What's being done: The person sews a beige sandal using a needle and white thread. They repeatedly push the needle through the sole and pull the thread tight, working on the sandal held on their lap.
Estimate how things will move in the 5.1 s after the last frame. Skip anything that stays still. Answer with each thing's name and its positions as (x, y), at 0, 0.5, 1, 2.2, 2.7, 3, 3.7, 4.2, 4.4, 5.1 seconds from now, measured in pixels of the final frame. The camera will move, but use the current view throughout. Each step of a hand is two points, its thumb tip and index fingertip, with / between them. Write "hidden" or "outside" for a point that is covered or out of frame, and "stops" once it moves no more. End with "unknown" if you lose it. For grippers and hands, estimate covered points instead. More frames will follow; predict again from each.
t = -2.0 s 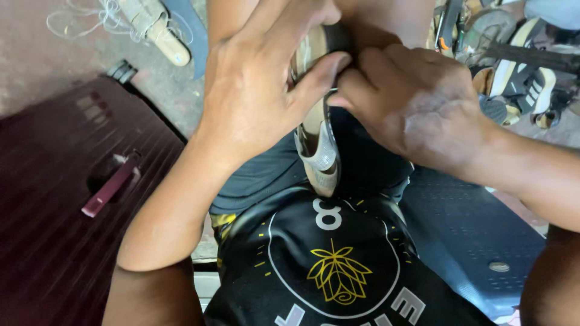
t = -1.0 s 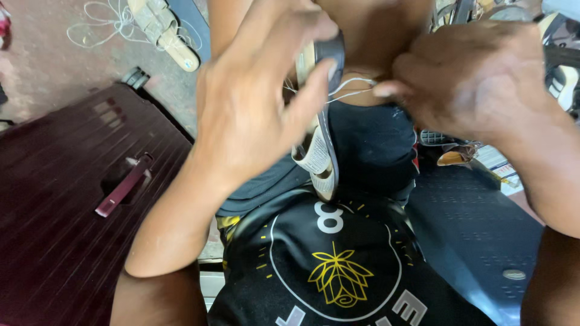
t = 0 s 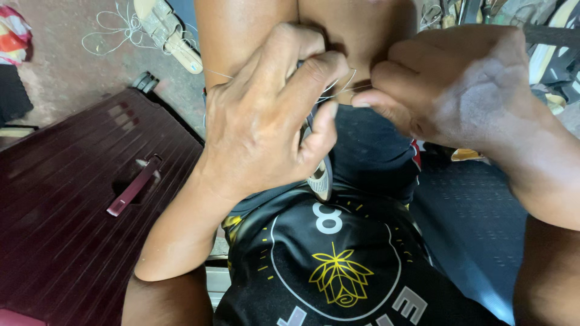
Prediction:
beige sandal with dark sole: (315, 122) (311, 116) (311, 116) (311, 116) (311, 116) (311, 116) (304, 124) (296, 107) (305, 95) (315, 96)
yellow-handled needle awl: (362, 85) (407, 80) (398, 75) (418, 104) hidden hidden hidden (331, 116) (346, 104) (396, 97)
white thread: (342, 83) (334, 96) (338, 96) (335, 113) (340, 89) (332, 64) (309, 113) (280, 95) (264, 82) (295, 92)
left hand: (323, 104)/(333, 75) (300, 98)/(310, 87) (324, 107)/(313, 90) (318, 117)/(338, 65) (322, 130)/(327, 57) (316, 131)/(311, 55) (302, 118)/(300, 42) (278, 93)/(227, 114) (219, 70)/(192, 112) (297, 105)/(275, 64)
right hand: (357, 101)/(397, 84) (357, 85)/(369, 84) (351, 88)/(356, 97) (351, 113)/(363, 99) (414, 46)/(433, 28) unknown

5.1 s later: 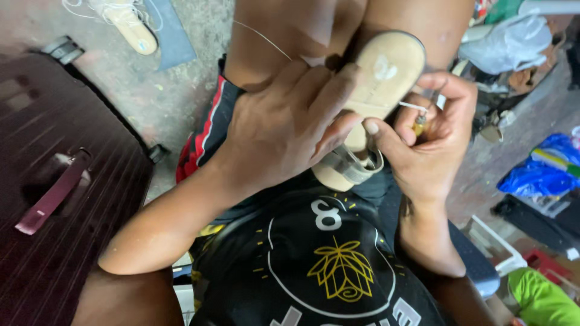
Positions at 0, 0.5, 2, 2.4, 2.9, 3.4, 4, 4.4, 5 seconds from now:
beige sandal with dark sole: (370, 109) (364, 109) (375, 100) (377, 91) (357, 113) (358, 115) (389, 114) (383, 114) (389, 115)
yellow-handled needle awl: (420, 120) hidden (499, 74) (512, 48) (472, 124) (447, 117) (414, 108) (391, 102) (388, 99)
white thread: (364, 103) (377, 105) (400, 98) (403, 92) (390, 109) (376, 108) (407, 104) (395, 106) (401, 105)
left hand: (359, 115)/(353, 73) (363, 113)/(334, 100) (373, 105)/(336, 81) (358, 82)/(329, 81) (323, 103)/(284, 93) (315, 68)/(284, 77) (384, 84)/(407, 42) (379, 79)/(396, 44) (387, 78)/(409, 41)
right hand: (369, 119)/(422, 89) (386, 161)/(450, 69) (496, 86)/(464, 104) (497, 58)/(459, 85) (532, 90)/(470, 114) (508, 88)/(458, 114) (412, 109)/(412, 92) (397, 112)/(403, 98) (399, 111)/(404, 94)

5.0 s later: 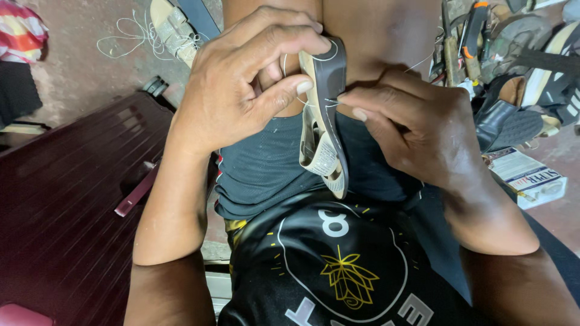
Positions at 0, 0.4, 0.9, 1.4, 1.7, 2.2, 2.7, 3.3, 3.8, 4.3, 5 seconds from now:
beige sandal with dark sole: (324, 116) (321, 117) (320, 116) (331, 116) (333, 114) (320, 119) (317, 126) (308, 129) (309, 130) (305, 131) (321, 123)
yellow-handled needle awl: (335, 99) (334, 100) (333, 101) (340, 98) (345, 96) (345, 98) hidden hidden hidden hidden (387, 98)
white thread: (330, 105) (328, 106) (326, 106) (338, 104) (342, 102) (336, 105) (323, 115) (309, 120) (307, 119) (304, 116) (303, 125)
left hand: (311, 82)/(316, 45) (307, 83)/(313, 49) (304, 83)/(309, 53) (317, 84)/(324, 44) (324, 88)/(329, 43) (310, 93)/(317, 52) (305, 96)/(305, 66) (300, 100)/(297, 74) (298, 101)/(296, 74) (295, 94)/(294, 68) (299, 132)/(283, 113)
right hand: (354, 109)/(347, 92) (367, 107)/(346, 90) (351, 107)/(339, 92) (368, 105)/(351, 91) (367, 107)/(359, 91) (359, 95)/(361, 92) (336, 103)/(357, 98) (330, 112)/(350, 103) (326, 117)/(347, 105) (344, 106)/(360, 100) (369, 98)/(369, 93)

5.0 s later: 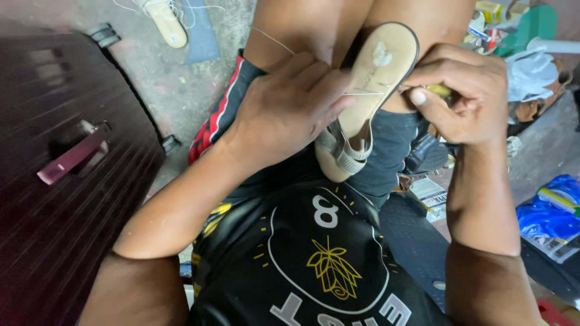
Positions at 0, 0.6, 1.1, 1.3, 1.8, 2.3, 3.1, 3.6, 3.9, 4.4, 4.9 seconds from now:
yellow-handled needle awl: (430, 89) (419, 87) (387, 85) (383, 86) hidden hidden hidden hidden hidden hidden hidden
white thread: (361, 94) (357, 86) (374, 88) (360, 90) (360, 84) (362, 89) (402, 83) (420, 103) (416, 97) (416, 90) (402, 77)
left hand: (347, 103)/(347, 76) (342, 63)/(347, 56) (353, 76)/(351, 73) (347, 83)/(345, 76) (349, 84)/(344, 79) (353, 81)/(340, 83) (374, 102)/(363, 53) (402, 101)/(412, 89) (398, 91)/(403, 85) (401, 88)/(404, 83) (391, 73)/(391, 64)
right hand: (412, 85)/(409, 81) (401, 79)/(399, 77) (396, 87)/(401, 86) (391, 92)/(405, 91) (371, 94)/(414, 90) (381, 95)/(427, 91) (439, 89)/(486, 104) (428, 111)/(471, 121) (429, 104)/(470, 114) (433, 99)/(465, 108) (377, 125)/(403, 93)

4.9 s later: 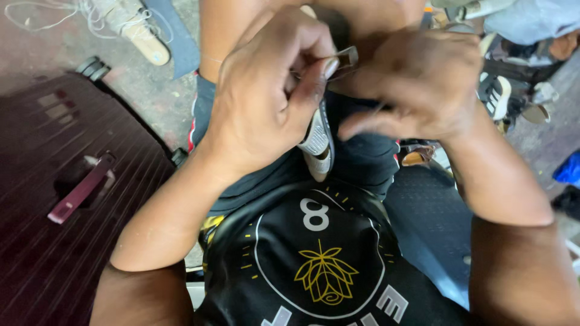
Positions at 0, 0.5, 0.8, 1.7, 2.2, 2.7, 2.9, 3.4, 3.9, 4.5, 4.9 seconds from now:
beige sandal with dark sole: (319, 104) (319, 104) (319, 104) (319, 104) (310, 94) (310, 93) (312, 94) (299, 97) (304, 91) (313, 86) (315, 77)
yellow-handled needle awl: hidden (433, 87) (403, 73) (370, 88) (351, 96) (348, 98) (349, 98) (358, 83) (367, 70) (410, 84) (424, 41)
white thread: (343, 62) (351, 95) (341, 86) (342, 81) (277, 76) (266, 70) (251, 63) (315, 83) (318, 75) (336, 72) (335, 72)
left hand: (323, 61)/(316, 53) (333, 101)/(355, 34) (341, 110)/(361, 24) (306, 98)/(322, 21) (258, 74)/(260, 80) (231, 67)/(173, 82) (176, 37)/(139, 67) (292, 86)/(268, 77) (262, 43)/(259, 40) (302, 85)/(280, 64) (306, 73)/(266, 61)
right hand: (334, 118)/(354, 77) (381, 94)/(389, 87) (392, 65)/(401, 50) (379, 85)/(379, 37) (303, 104)/(340, 46) (307, 93)/(339, 52) (306, 94)/(342, 51) (331, 138)/(382, 39) (313, 110)/(352, 71) (431, 62)/(422, 76) (394, 33)/(398, 71)

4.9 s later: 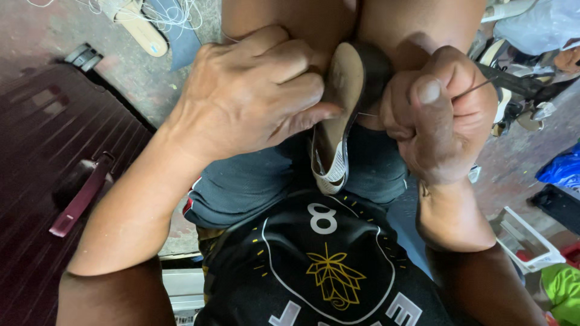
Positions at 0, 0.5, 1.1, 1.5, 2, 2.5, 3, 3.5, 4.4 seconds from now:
beige sandal with dark sole: (343, 116) (353, 151) (390, 182) (395, 197) (377, 169) (379, 160) (377, 161) (374, 160) (364, 170)
yellow-handled needle awl: (460, 95) (469, 127) (477, 156) (485, 160) (411, 137) (413, 155) (415, 158) (383, 135) (425, 119)
white thread: (364, 114) (346, 112) (422, 137) (430, 158) (383, 137) (369, 133) (368, 134) (369, 134) (373, 138)
left hand: (333, 110)/(293, 96) (309, 79)/(291, 53) (376, 131)/(426, 98) (390, 126)/(424, 101) (375, 111)/(387, 70) (372, 104)/(390, 70) (374, 107)/(391, 72) (347, 113)/(398, 72) (353, 114)/(402, 66)
right hand: (433, 87)/(428, 114) (489, 84)/(465, 104) (579, 129)/(547, 99) (557, 141)/(508, 136) (420, 147)/(418, 133) (386, 135)/(390, 125) (385, 137)/(393, 130) (403, 146)/(398, 135) (387, 114)/(397, 112)

